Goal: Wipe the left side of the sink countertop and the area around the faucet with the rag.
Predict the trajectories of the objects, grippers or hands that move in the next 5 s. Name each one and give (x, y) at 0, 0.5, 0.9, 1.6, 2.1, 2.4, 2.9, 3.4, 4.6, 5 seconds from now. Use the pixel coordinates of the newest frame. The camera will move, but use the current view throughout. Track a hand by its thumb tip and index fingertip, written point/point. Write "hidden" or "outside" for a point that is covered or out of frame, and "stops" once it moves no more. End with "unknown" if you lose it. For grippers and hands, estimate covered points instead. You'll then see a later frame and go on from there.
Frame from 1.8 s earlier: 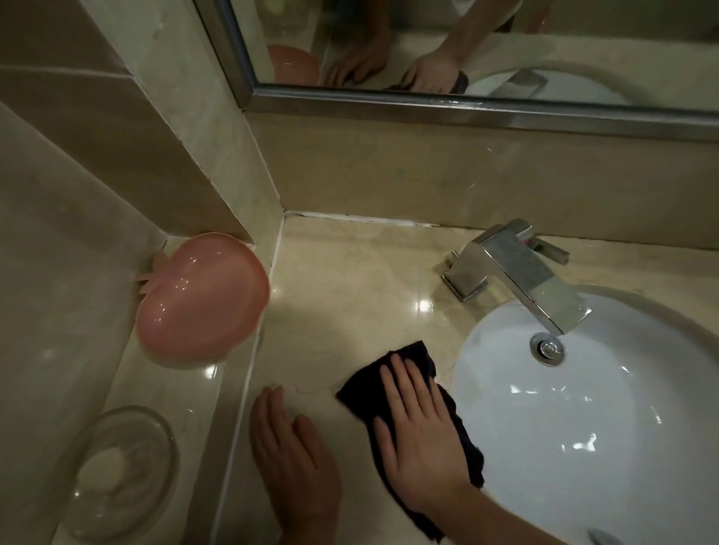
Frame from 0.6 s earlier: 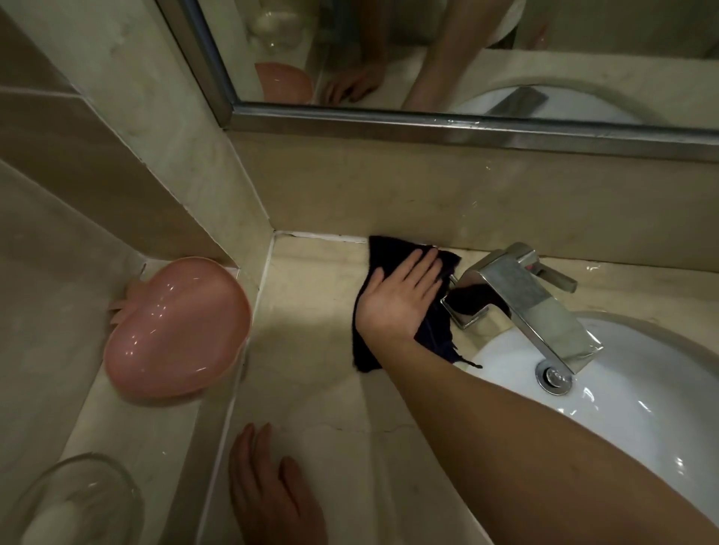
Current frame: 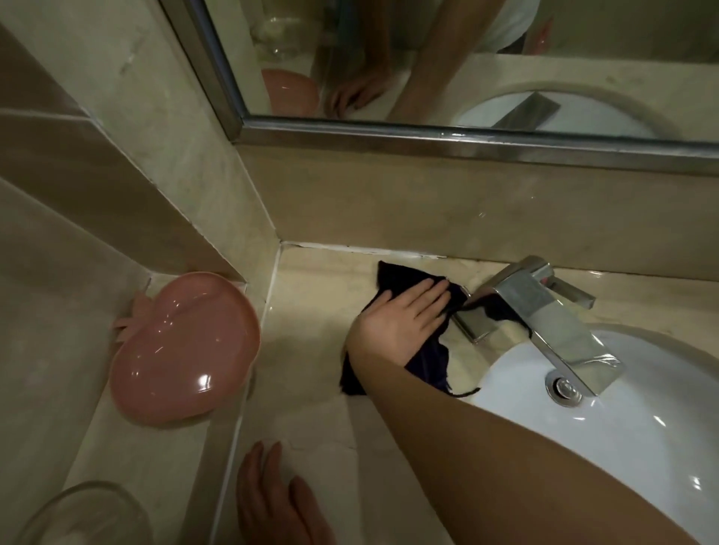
dark purple rag: (404, 328) (404, 321) (415, 316) (517, 386) (511, 338) (494, 372) (489, 363) (478, 376) (394, 452) (395, 296)
right hand: (393, 296)/(432, 287) (387, 289)/(423, 273) (374, 291)/(409, 260) (523, 361)/(518, 356) (501, 331)/(503, 331) (473, 363)/(497, 340) (471, 350)/(499, 333) (461, 370)/(480, 349) (383, 492)/(362, 455) (374, 308)/(377, 280)

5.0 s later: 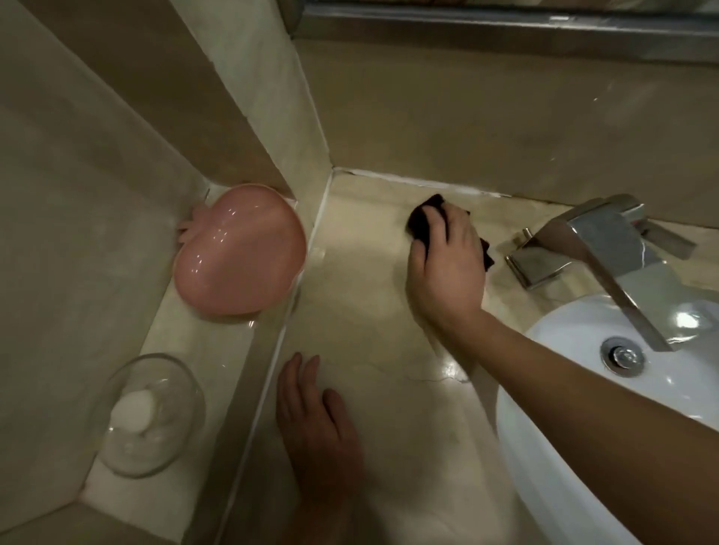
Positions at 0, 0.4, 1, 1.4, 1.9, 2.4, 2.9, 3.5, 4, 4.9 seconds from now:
dark purple rag: (446, 234) (404, 418) (370, 289) (290, 464) (309, 483) outside outside (430, 520) (429, 393) (339, 511)
left hand: (325, 392)/(316, 362) (325, 390)/(319, 360) (301, 512)/(288, 465) (284, 540)/(262, 479) (288, 497)/(251, 449) outside (354, 521)/(352, 532) (417, 524)/(420, 460) (425, 396)/(421, 348) outside/(255, 527)
right hand: (421, 244)/(428, 215) (388, 455)/(371, 418) (339, 306)/(347, 272) (280, 527)/(255, 481) (334, 511)/(324, 442) outside/(376, 523) outside (434, 540)/(434, 480) (441, 414)/(442, 363) (290, 510)/(302, 457)

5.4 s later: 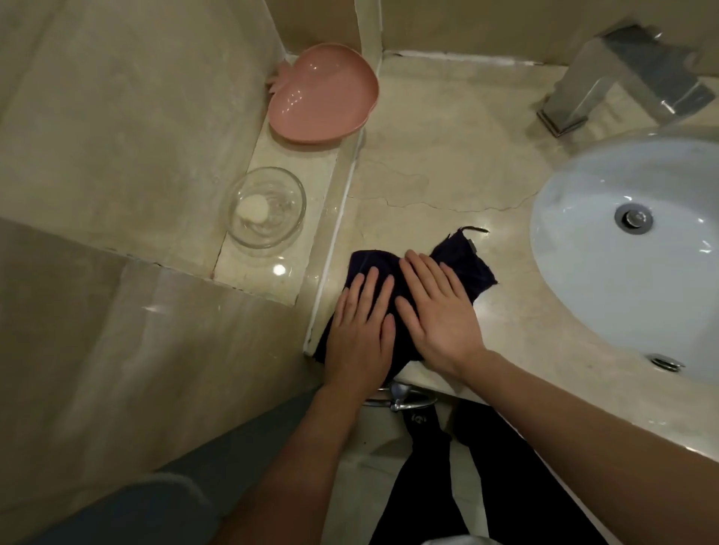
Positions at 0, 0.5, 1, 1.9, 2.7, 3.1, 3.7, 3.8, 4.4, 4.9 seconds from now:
dark purple rag: (402, 303) (407, 316) (416, 321) (595, 378) outside outside outside outside outside outside
left hand: (385, 314)/(383, 278) (363, 311)/(348, 276) (394, 318)/(397, 284) (579, 357)/(566, 313) outside outside outside outside outside outside
right hand: (402, 295)/(407, 259) (467, 342)/(479, 299) (407, 323)/(410, 285) (604, 367)/(614, 350) outside outside outside outside outside outside

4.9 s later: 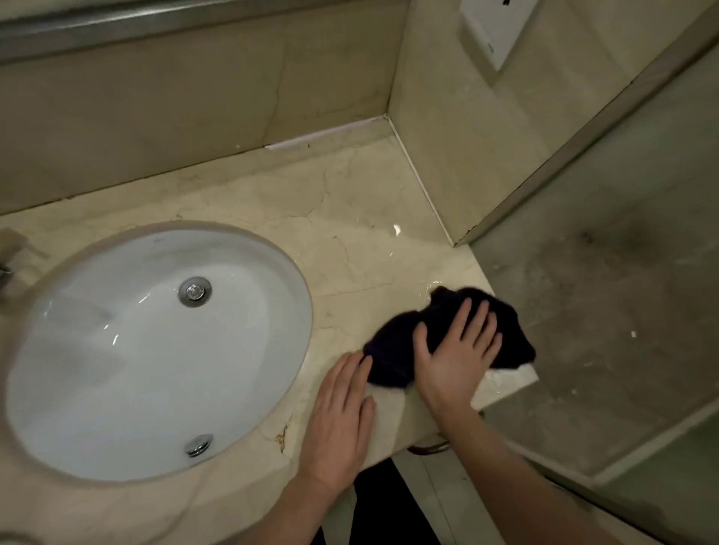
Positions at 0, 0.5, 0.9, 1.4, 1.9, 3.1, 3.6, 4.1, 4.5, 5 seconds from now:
dark purple rag: (449, 337) (349, 282) (387, 270) (272, 249) (326, 183) (201, 226) (150, 189) (155, 281) (340, 157) (238, 332)
left hand: (366, 394)/(364, 356) (348, 387)/(345, 349) (332, 355)/(323, 324) (327, 355)/(318, 325) (329, 352)/(320, 324) (322, 345)/(343, 330) unknown
right hand: (425, 325)/(468, 303) (351, 297)/(338, 282) (377, 286)/(404, 247) (281, 231)/(270, 219) (314, 190)/(324, 174) (204, 219)/(199, 213) (140, 199)/(152, 184) (137, 274)/(135, 272) (336, 176)/(348, 166) (224, 327)/(244, 296)

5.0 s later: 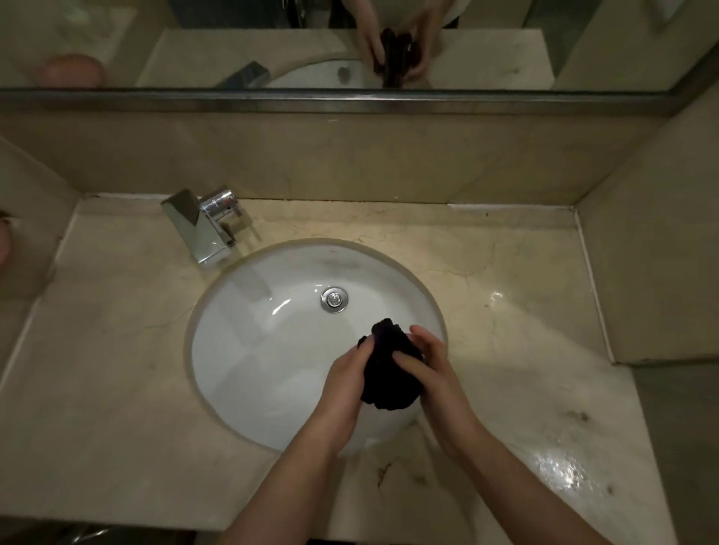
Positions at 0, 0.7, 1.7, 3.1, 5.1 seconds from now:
dark purple rag: (390, 365) (583, 482) (579, 511) (546, 282) (259, 248)
left hand: (378, 334)/(395, 343) (478, 450)/(478, 446) outside/(592, 504) (524, 340)/(528, 312) (246, 282)/(249, 273)
right hand: (386, 359)/(401, 335) (614, 459)/(638, 455) (625, 518)/(643, 487) (540, 284)/(571, 268) (262, 263)/(249, 252)

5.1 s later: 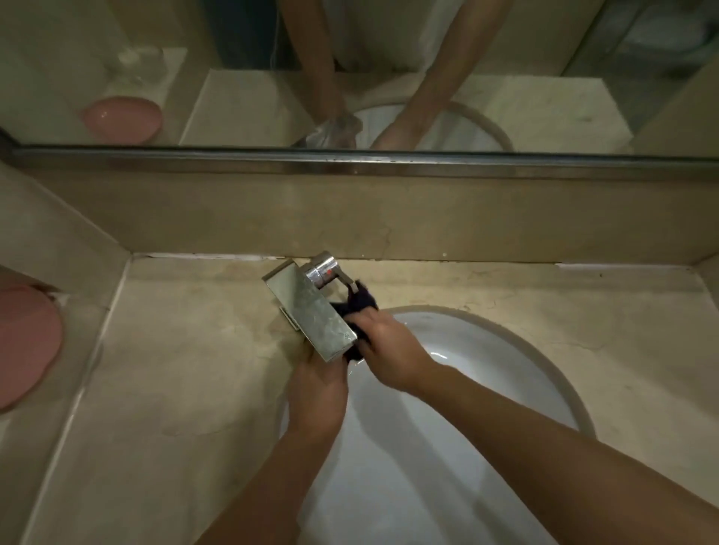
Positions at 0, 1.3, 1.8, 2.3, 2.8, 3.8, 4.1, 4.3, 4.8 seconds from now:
dark purple rag: (354, 318) (340, 296) (232, 354) (252, 291) (268, 282) (248, 379) (242, 396) (269, 387) (277, 374)
left hand: (339, 360)/(338, 347) (336, 361)/(332, 338) (208, 348)/(203, 324) (280, 304)/(253, 268) (261, 310)/(279, 268) (257, 405)/(269, 359) (199, 383)/(209, 359) (195, 392)/(213, 368) (201, 395)/(222, 373)
right hand: (363, 339)/(344, 325) (349, 334)/(342, 311) (246, 363)/(242, 327) (256, 455)/(278, 416) (256, 459)/(268, 422) (241, 466)/(259, 416) (216, 423)/(233, 378) (250, 389)/(274, 352) (277, 361)/(295, 337)

